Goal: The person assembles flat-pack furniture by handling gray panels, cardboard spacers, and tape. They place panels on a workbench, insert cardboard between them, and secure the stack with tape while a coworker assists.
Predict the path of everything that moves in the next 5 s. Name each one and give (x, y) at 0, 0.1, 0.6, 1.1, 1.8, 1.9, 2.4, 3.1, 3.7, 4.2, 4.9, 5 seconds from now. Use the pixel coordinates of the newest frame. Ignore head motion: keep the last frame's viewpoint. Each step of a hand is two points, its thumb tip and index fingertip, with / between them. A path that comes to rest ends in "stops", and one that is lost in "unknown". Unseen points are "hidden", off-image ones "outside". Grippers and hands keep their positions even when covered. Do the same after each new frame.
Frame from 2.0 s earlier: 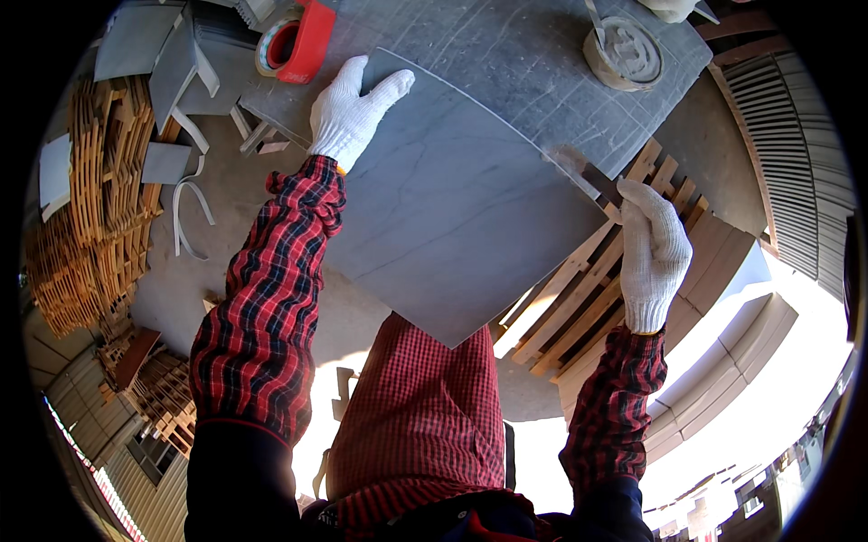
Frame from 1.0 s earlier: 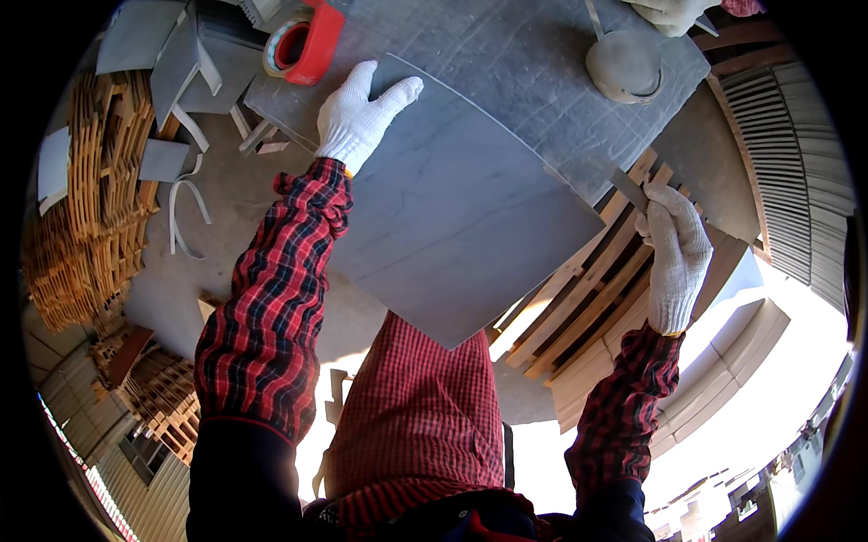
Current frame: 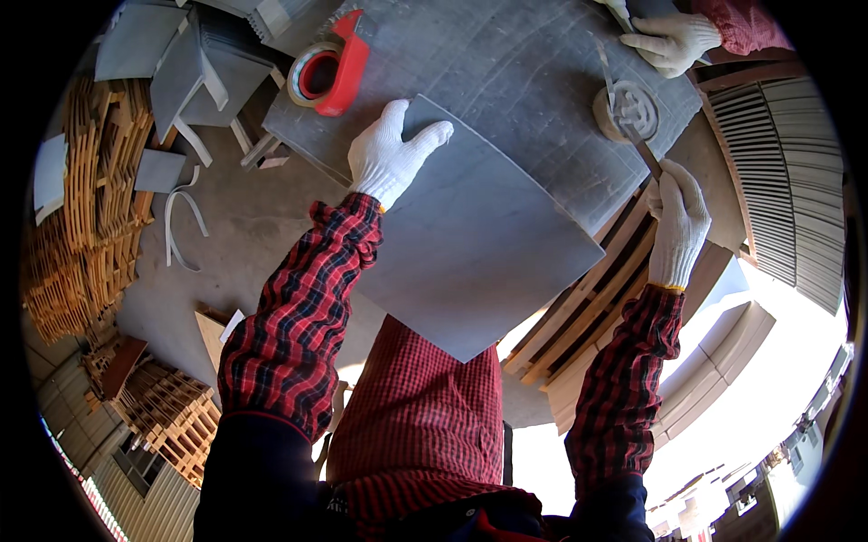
small white glue bottle: hidden hidden hidden hidden outside outside (560, 37) (618, 278) (611, 268) stops
right hand: (669, 176)/(661, 163) (670, 176)/(662, 163) (674, 168)/(666, 155) (673, 181)/(665, 169) (599, 97)/(625, 70) (516, 54)/(557, 28) (553, 50)/(556, 50) (612, 289)/(619, 275) (610, 275)/(612, 265) stops

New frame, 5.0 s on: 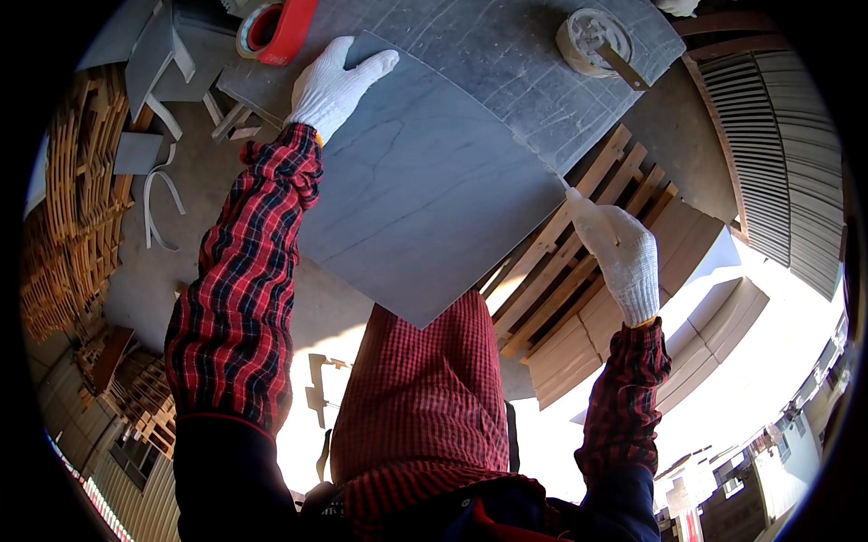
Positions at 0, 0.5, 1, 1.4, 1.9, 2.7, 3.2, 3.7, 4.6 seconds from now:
small white glue bottle: (582, 214) (581, 210) (582, 206) (579, 202) (575, 197) (565, 187) (561, 185) (561, 184) (557, 176)
left hand: (391, 56)/(352, 46) (398, 56)/(357, 44) (397, 55)/(362, 47) (400, 57)/(365, 51) (397, 58)/(364, 51) (399, 58)/(368, 56) (397, 60)/(359, 49) stops
right hand: (584, 226)/(590, 215) (582, 222)/(588, 214) (581, 217)/(585, 208) (580, 210)/(584, 201) (576, 206)/(579, 197) (573, 199)/(577, 185) (569, 197)/(574, 187) (568, 195)/(572, 187) (568, 191)/(572, 179)

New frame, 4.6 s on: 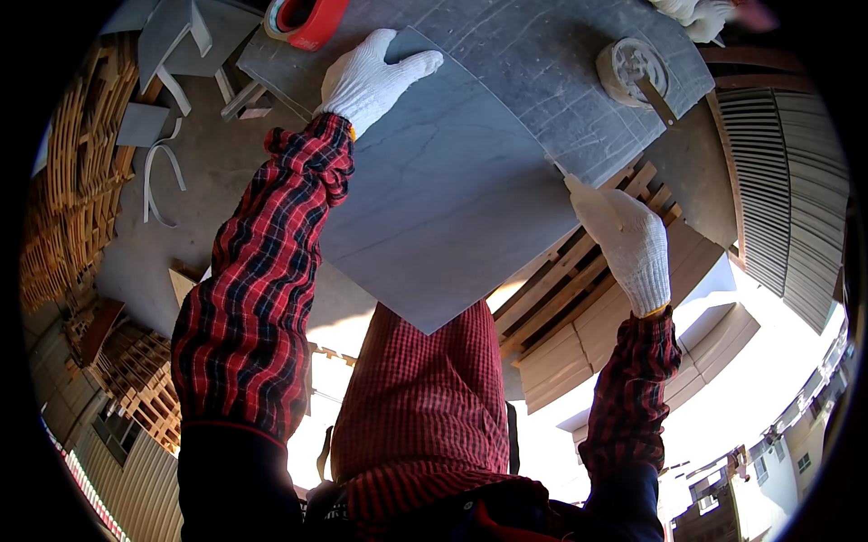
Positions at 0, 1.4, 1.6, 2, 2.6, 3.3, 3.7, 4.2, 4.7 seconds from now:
metal putty knife: (655, 100) (655, 100) (655, 100) (655, 100) (655, 100) (670, 109) (661, 109) (612, 201) (595, 209)
small white glue bottle: (583, 199) (573, 189) (578, 189) (584, 65) outside stops
left hand: (435, 59)/(388, 40) (429, 59)/(395, 50) (436, 62)/(391, 42) (433, 62)/(390, 45) (453, 74)/(416, 59) (440, 69)/(395, 50) (432, 61)/(397, 52) (428, 56)/(396, 50) (428, 54)/(396, 49)
right hand: (588, 212)/(592, 199) (578, 199)/(585, 193) (582, 201)/(589, 190) (568, 82)/(575, 69) (558, 62)/(605, 36) (697, 136)/(691, 127) (689, 132)/(678, 123) (641, 221)/(630, 210) (621, 233)/(614, 222)

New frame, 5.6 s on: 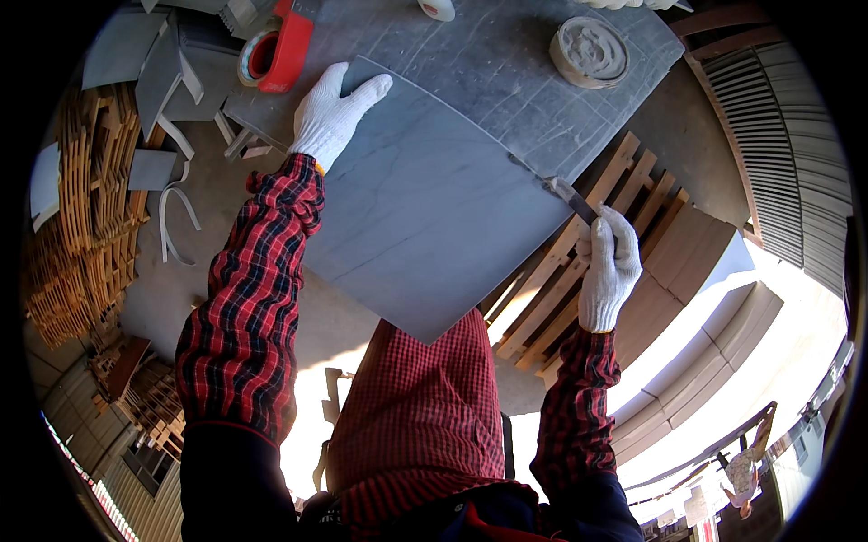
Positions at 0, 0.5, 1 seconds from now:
metal putty knife: (575, 202) (568, 194) (562, 188)
right hand: (601, 222)/(598, 209) (594, 212)/(591, 198) (589, 206)/(585, 192)

